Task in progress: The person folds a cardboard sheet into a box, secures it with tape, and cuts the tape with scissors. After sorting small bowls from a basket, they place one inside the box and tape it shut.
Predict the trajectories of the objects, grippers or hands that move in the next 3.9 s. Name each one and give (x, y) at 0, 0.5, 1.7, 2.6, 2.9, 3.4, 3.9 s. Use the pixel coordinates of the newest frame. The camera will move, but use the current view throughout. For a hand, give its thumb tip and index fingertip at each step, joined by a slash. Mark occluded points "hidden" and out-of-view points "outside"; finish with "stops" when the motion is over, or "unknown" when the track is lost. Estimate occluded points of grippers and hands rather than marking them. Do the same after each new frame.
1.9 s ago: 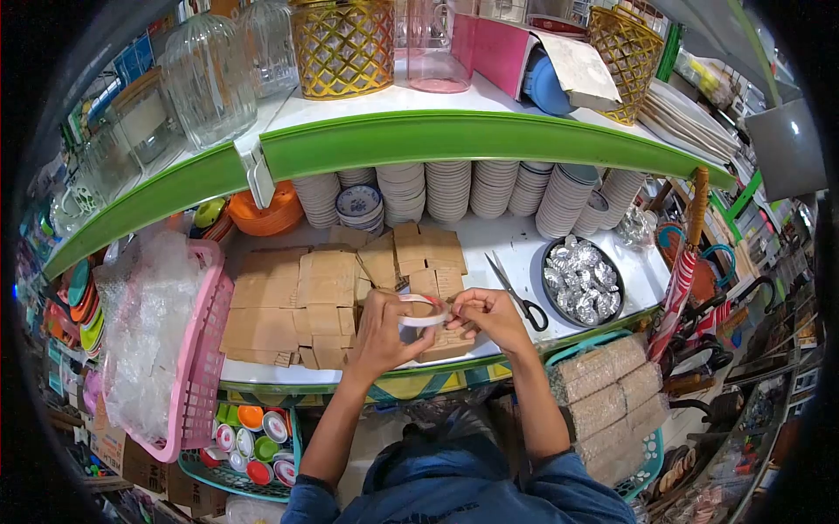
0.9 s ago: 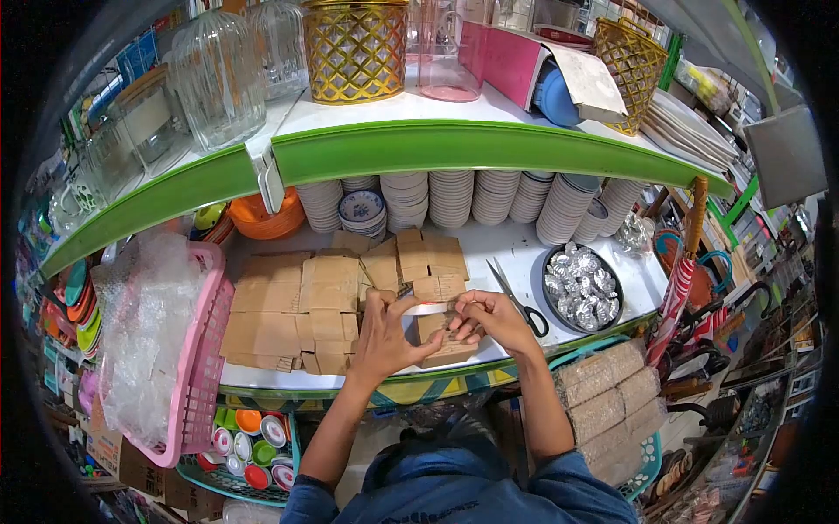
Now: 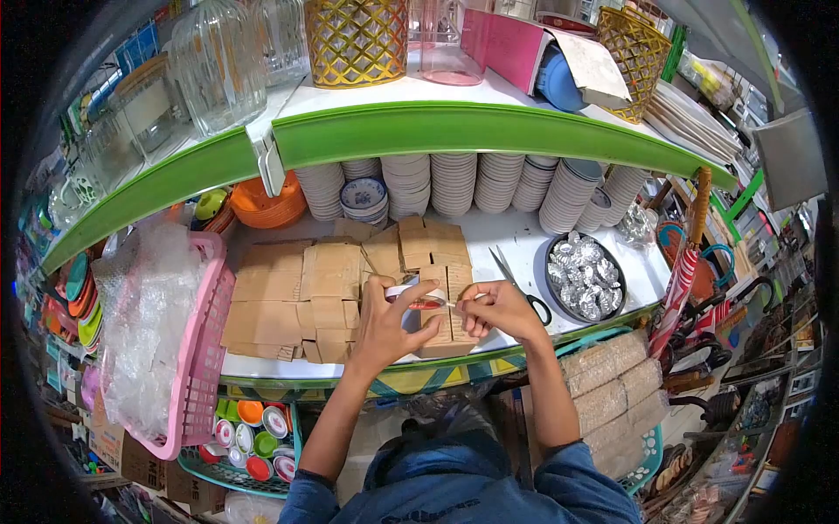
black-handled scissors: (520, 291) (520, 291) (520, 291) (502, 295) (497, 296) (474, 279) (475, 278)
left hand: (435, 324)/(427, 281) (445, 320)/(445, 284) (445, 322)/(419, 273) (451, 322)/(419, 271) (451, 323)/(419, 274) (437, 322)/(415, 279) (438, 327)/(422, 283)
right hand: (461, 303)/(462, 308) (465, 301)/(473, 306) (461, 309)/(478, 299) (500, 318)/(516, 291) (496, 322)/(510, 306) (457, 306)/(480, 284) (457, 307)/(475, 284)

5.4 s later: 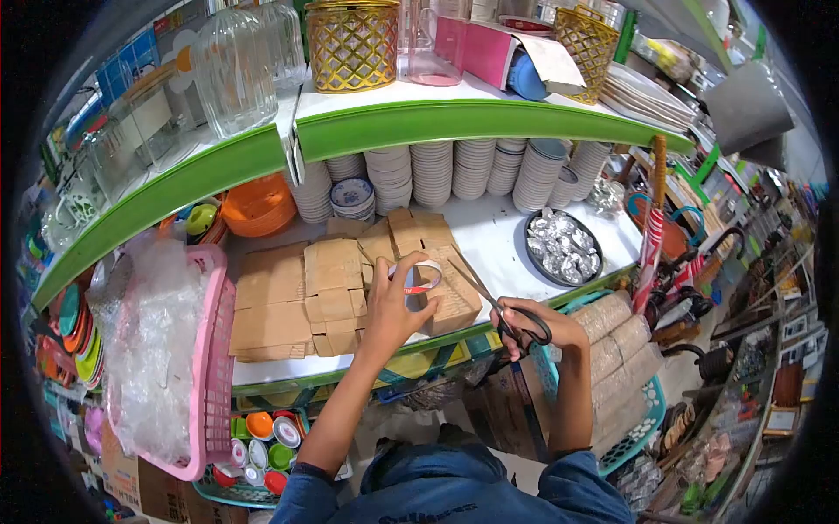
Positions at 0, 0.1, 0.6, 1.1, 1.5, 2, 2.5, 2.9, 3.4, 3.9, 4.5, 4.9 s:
roll of clear tape: (418, 276) (421, 276) (421, 276) (420, 275) (403, 270) (396, 275) (390, 280) stops
black-handled scissors: (498, 308) (499, 316) (475, 333) (456, 336) (467, 330) (494, 272) (471, 263) stops
left hand: (435, 300)/(418, 258) (434, 300)/(419, 257) (433, 301)/(421, 257) (433, 300)/(422, 258) (430, 300)/(408, 248) (436, 300)/(403, 257) (439, 301)/(452, 271) (441, 299)/(443, 288) (438, 295)/(430, 275) (436, 296)/(434, 276) (445, 285)/(431, 274) (445, 290)/(415, 261)
right hand: (502, 310)/(496, 326) (505, 322)/(499, 339) (480, 333)/(472, 354) (449, 324)/(449, 343) (478, 315)/(454, 343) (483, 269)/(499, 268) (472, 281)/(485, 263) (478, 284)/(483, 266) (458, 273)/(473, 265) (467, 314)/(467, 275) (459, 286)/(460, 276) (451, 287)/(463, 244)

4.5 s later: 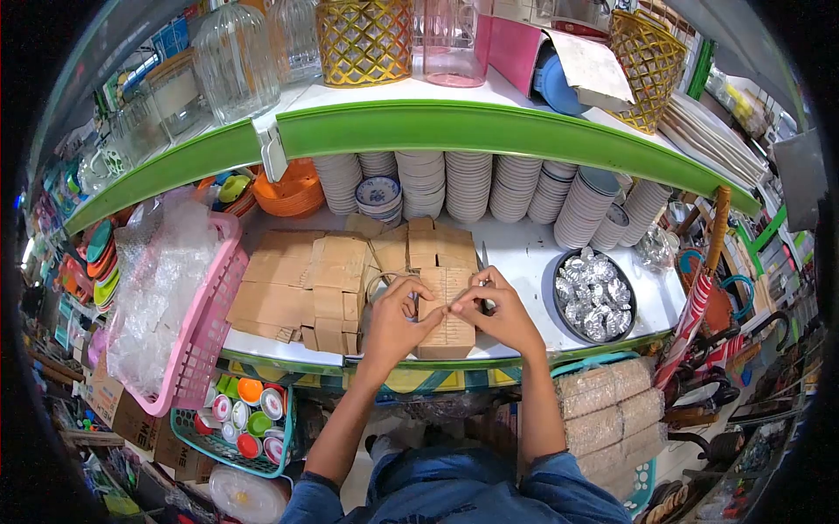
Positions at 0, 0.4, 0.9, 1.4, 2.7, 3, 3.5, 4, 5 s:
small folded cardboard box: (446, 310) (446, 312) (448, 329) (410, 337) (129, 329) (133, 314) (117, 314) (127, 316) (123, 317)
left hand: (442, 311)/(430, 295) (441, 315)/(418, 276) (435, 337)/(413, 297) (400, 352)/(356, 303) (125, 356)/(102, 318) (123, 338)/(107, 301) (105, 336)/(99, 304) (115, 337)/(107, 305) (111, 341)/(99, 302)
right hand: (454, 315)/(461, 305) (448, 314)/(477, 270) (444, 347)/(464, 283) (405, 356)/(416, 276) (137, 288)/(143, 282) (166, 294)/(161, 261) (151, 295)/(163, 287) (165, 307)/(171, 291) (160, 306)/(159, 294)

